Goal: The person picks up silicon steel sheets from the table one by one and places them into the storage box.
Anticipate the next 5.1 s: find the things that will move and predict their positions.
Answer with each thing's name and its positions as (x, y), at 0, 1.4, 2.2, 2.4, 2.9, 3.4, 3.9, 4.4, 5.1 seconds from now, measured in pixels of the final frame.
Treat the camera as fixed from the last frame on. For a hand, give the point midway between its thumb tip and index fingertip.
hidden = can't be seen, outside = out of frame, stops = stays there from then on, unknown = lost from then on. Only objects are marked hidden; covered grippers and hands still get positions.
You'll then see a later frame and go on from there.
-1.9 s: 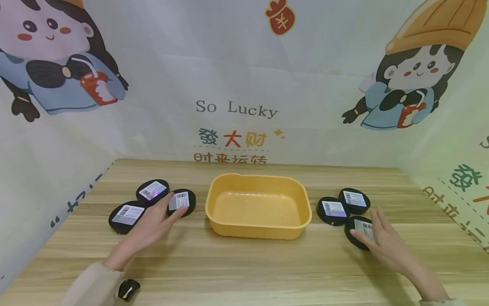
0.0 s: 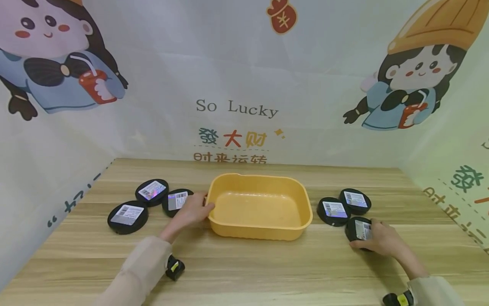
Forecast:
black round disc with label: (361, 232) (340, 217) (306, 203) (298, 202) (286, 200) (281, 199) (279, 201) (279, 205) (279, 207)
right hand: (348, 229) (329, 213) (298, 199) (291, 198) (279, 196) (274, 197) (272, 202) (270, 209) (270, 214)

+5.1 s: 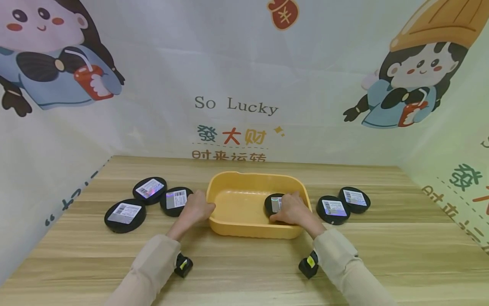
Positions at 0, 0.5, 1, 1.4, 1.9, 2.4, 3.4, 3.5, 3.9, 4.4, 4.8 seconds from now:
right hand: (269, 213) (269, 210) (273, 196) (282, 191) (303, 189) (319, 195) (325, 206) (325, 206) (322, 211) (319, 207) (319, 206)

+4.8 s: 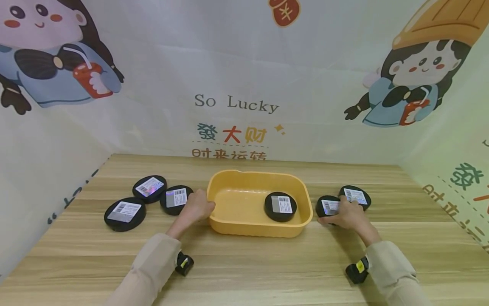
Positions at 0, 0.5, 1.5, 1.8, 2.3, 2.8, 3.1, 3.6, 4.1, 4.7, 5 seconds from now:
black round disc with label: (331, 208) (331, 209) (332, 212) (333, 212) (333, 212) (336, 207) (336, 204) (333, 199) (325, 194) (310, 192) (301, 192)
right hand: (319, 205) (321, 208) (324, 213) (323, 215) (324, 214) (326, 209) (327, 204) (324, 197) (317, 194) (303, 191) (294, 191)

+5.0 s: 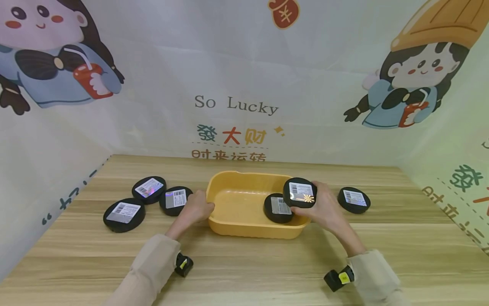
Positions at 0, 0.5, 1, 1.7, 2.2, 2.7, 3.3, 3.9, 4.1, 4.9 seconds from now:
black round disc with label: (300, 193) (293, 194) (285, 195) (281, 200) stops
right hand: (293, 192) (287, 193) (280, 195) (273, 200) (273, 201) (271, 203) (271, 202) (275, 195) (280, 190) (318, 189)

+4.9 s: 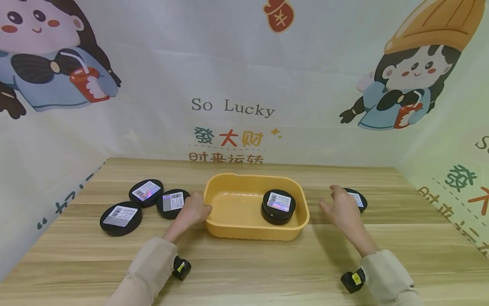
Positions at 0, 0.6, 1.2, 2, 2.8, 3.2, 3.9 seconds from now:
right hand: (315, 190) (338, 194) (344, 203) (343, 200) (338, 202) (336, 200) (337, 206)

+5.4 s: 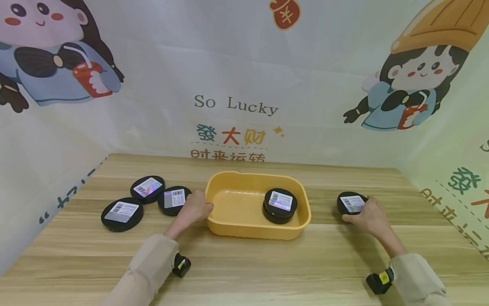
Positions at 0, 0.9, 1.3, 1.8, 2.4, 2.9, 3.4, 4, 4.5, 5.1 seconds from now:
black round disc with label: (352, 205) (339, 198) (332, 195) (318, 192) (298, 192) (288, 194) (283, 196) stops
right hand: (342, 204) (330, 198) (323, 194) (309, 191) (291, 191) (282, 192) (278, 194) (274, 195) (274, 195) (278, 194)

